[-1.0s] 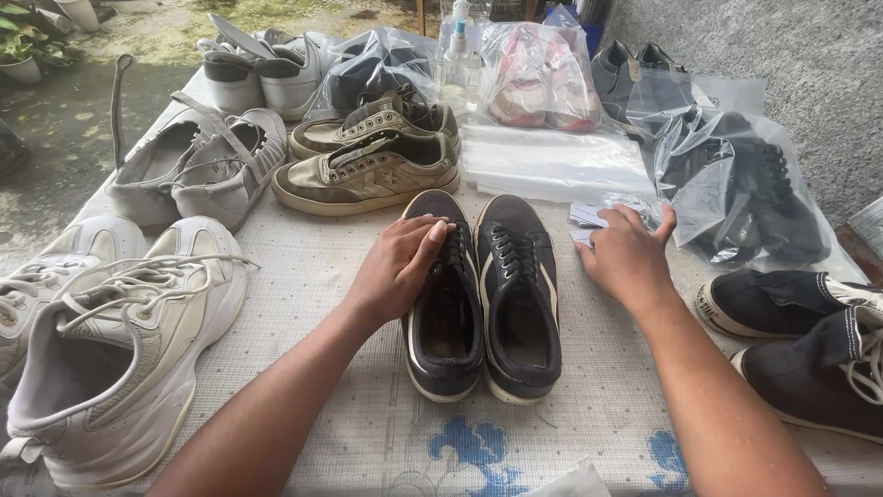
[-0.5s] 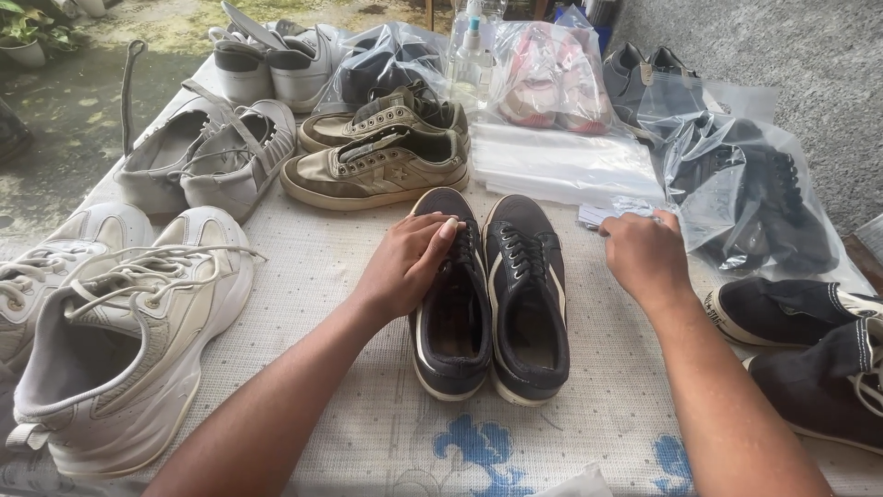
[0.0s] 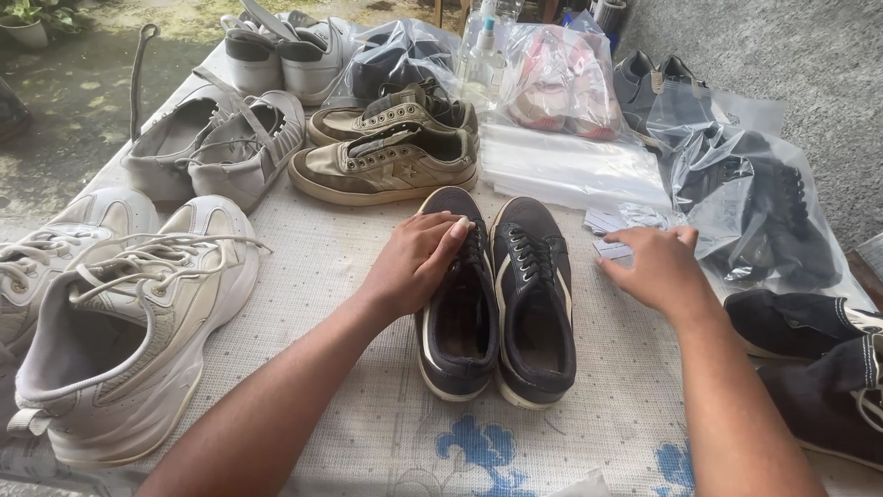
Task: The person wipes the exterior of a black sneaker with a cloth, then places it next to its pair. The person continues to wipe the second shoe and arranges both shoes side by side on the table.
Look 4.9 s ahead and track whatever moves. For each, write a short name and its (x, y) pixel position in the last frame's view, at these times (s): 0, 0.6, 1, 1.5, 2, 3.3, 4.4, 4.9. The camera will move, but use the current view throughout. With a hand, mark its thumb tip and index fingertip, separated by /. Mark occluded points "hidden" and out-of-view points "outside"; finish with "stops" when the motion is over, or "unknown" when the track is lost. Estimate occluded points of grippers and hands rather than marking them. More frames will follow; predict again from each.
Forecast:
small stack of white paper tags: (613, 240) (608, 223) (608, 223) (601, 221) (600, 219) (607, 221) stops
left hand: (462, 229)/(471, 244) (445, 215)/(470, 228) (443, 216)/(471, 229) (445, 216)/(470, 228) (445, 216)/(470, 229) (445, 216)/(470, 229) (491, 267)/(495, 240) (474, 231)/(491, 215)
right hand: (601, 257)/(605, 241) (617, 244)/(611, 242) (627, 218)/(619, 208) (599, 211)/(580, 193) (603, 215)/(589, 204) (623, 236)/(603, 221) (524, 276)/(509, 236) (544, 256)/(512, 232)

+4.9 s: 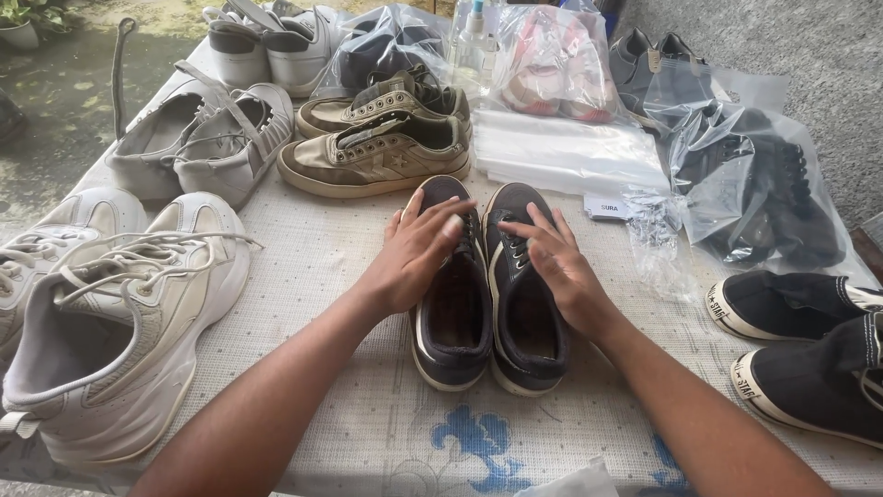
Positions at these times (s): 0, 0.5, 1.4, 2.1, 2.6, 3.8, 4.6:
left hand: (458, 223)/(478, 206) (474, 251)/(478, 226) (476, 244)/(482, 230) (448, 217)/(468, 209) (444, 216)/(468, 210) (443, 216)/(467, 211) (468, 171)/(495, 155)
right hand: (531, 246)/(499, 223) (523, 244)/(501, 225) (521, 246)/(497, 242) (516, 169)/(519, 163) (525, 156)/(523, 154) (532, 147)/(479, 142) (525, 143)/(510, 144)

